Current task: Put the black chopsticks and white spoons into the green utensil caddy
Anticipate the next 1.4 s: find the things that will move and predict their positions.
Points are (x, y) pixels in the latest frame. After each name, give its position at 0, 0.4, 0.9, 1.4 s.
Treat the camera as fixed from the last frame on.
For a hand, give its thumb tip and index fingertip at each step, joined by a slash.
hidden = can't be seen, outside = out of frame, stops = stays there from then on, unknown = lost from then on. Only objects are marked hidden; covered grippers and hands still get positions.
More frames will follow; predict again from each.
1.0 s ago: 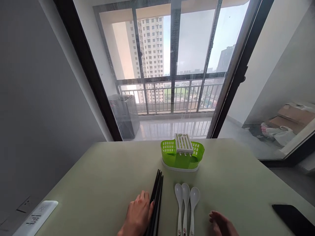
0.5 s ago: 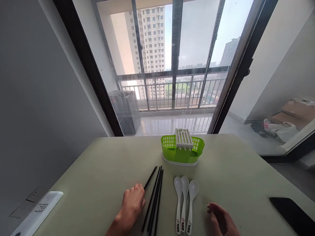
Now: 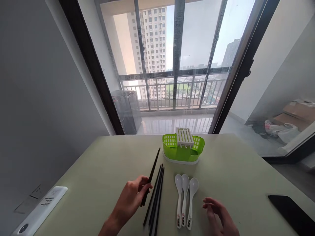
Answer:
pair of black chopsticks: (151, 178) (174, 189) (176, 187) (178, 124)
left hand: (150, 183)/(152, 186) (176, 198)/(177, 197) (177, 197)/(178, 196) (129, 155)/(133, 161)
right hand: (206, 204)/(203, 200) (175, 183)/(173, 180) (178, 179)/(179, 184) (181, 116)/(185, 121)

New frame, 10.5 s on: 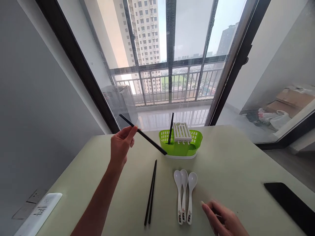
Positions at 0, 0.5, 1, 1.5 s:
pair of black chopsticks: (143, 134) (165, 128) stops
left hand: (139, 127)/(138, 129) (168, 121)/(165, 122) (168, 124)/(162, 121) (155, 184)/(148, 180)
right hand: (205, 203)/(216, 222) (208, 193)/(214, 206) (208, 191)/(214, 205) (207, 192)/(212, 205)

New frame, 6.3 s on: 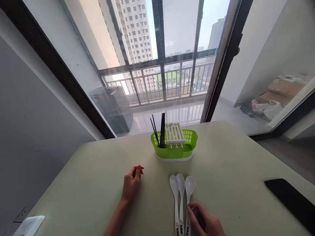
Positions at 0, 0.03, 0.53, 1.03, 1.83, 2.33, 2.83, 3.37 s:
white spoon: (188, 201) (188, 201) (194, 206) (192, 208) (162, 186) (162, 176) (160, 139) (160, 150)
left hand: (141, 165)/(144, 169) (141, 166)/(144, 170) (143, 169)/(147, 175) (150, 176)/(153, 183) (150, 185)/(151, 198) (153, 184)/(159, 189) (147, 176)/(155, 184) (147, 177)/(154, 185)

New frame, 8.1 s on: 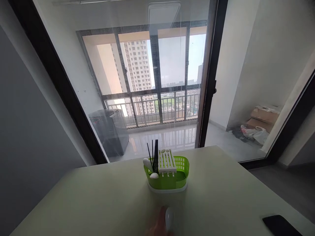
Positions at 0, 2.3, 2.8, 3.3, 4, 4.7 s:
green utensil caddy: (167, 175) (167, 175) (167, 175) (167, 175) (170, 177) (195, 164)
white spoon: hidden (143, 165) (149, 169) (183, 158) stops

